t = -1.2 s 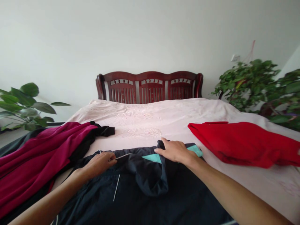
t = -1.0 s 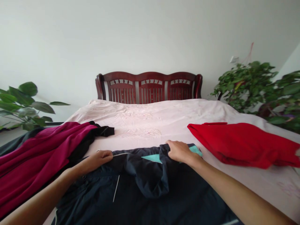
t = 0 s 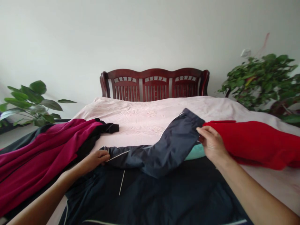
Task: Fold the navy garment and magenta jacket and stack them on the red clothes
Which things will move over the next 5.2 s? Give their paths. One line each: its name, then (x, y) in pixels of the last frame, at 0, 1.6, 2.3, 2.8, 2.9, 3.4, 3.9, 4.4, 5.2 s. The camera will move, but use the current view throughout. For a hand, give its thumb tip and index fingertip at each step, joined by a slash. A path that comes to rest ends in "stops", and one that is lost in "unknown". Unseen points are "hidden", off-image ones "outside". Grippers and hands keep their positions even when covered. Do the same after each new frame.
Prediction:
navy jacket with white piping: (152, 184) (156, 185) (153, 188) (153, 188) (153, 188) (150, 193) (155, 200) (153, 191) (154, 195)
left hand: (113, 156)/(107, 162) (112, 153)/(110, 155) (122, 165)/(129, 156) (115, 160)/(122, 159) (113, 163)/(121, 161) (90, 171)/(96, 169) outside (77, 211)/(68, 222) (98, 208)/(108, 192)

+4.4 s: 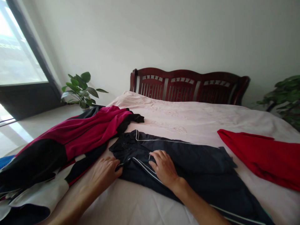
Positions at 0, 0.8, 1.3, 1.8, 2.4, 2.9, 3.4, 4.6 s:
navy jacket with white piping: (180, 169) (179, 173) (181, 175) (184, 177) (182, 176) (180, 174) stops
left hand: (121, 166)/(116, 171) (133, 170)/(139, 164) (130, 169)/(134, 164) (130, 165)/(132, 163) (154, 178)/(155, 163) (148, 169)/(148, 157) stops
right hand: (150, 163)/(149, 157) (163, 178)/(157, 170) (174, 190)/(165, 176) (198, 191)/(193, 178) (209, 189)/(205, 175) (213, 186)/(213, 175) stops

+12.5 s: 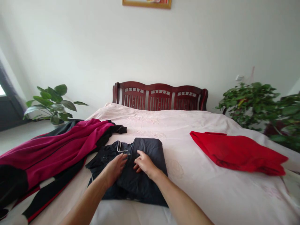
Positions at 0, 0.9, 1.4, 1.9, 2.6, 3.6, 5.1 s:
navy jacket with white piping: (134, 170) (133, 172) (150, 174) (153, 178) (138, 179) (138, 178) (242, 128)
left hand: (124, 153)/(129, 153) (143, 178)/(141, 163) (165, 169)/(159, 157) (151, 155)/(163, 158) (140, 182)/(140, 165) (138, 215)/(152, 197) unknown
right hand: (137, 158)/(137, 149) (160, 149)/(157, 148) (175, 158)/(170, 158) (167, 146)/(163, 142) (143, 157)/(144, 148) (152, 162)/(160, 152) (250, 130)/(259, 126)

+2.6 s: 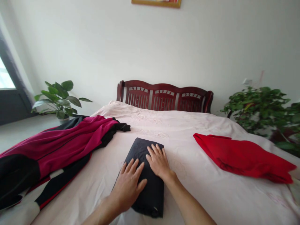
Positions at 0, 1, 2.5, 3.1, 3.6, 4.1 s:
navy jacket with white piping: (143, 176) (142, 176) (248, 133) (249, 142) (249, 151) (249, 151)
left hand: (145, 179)/(144, 164) (142, 212)/(156, 195) unknown
right hand: (147, 156)/(148, 147) (156, 161)/(163, 152) (258, 135)/(268, 132) unknown

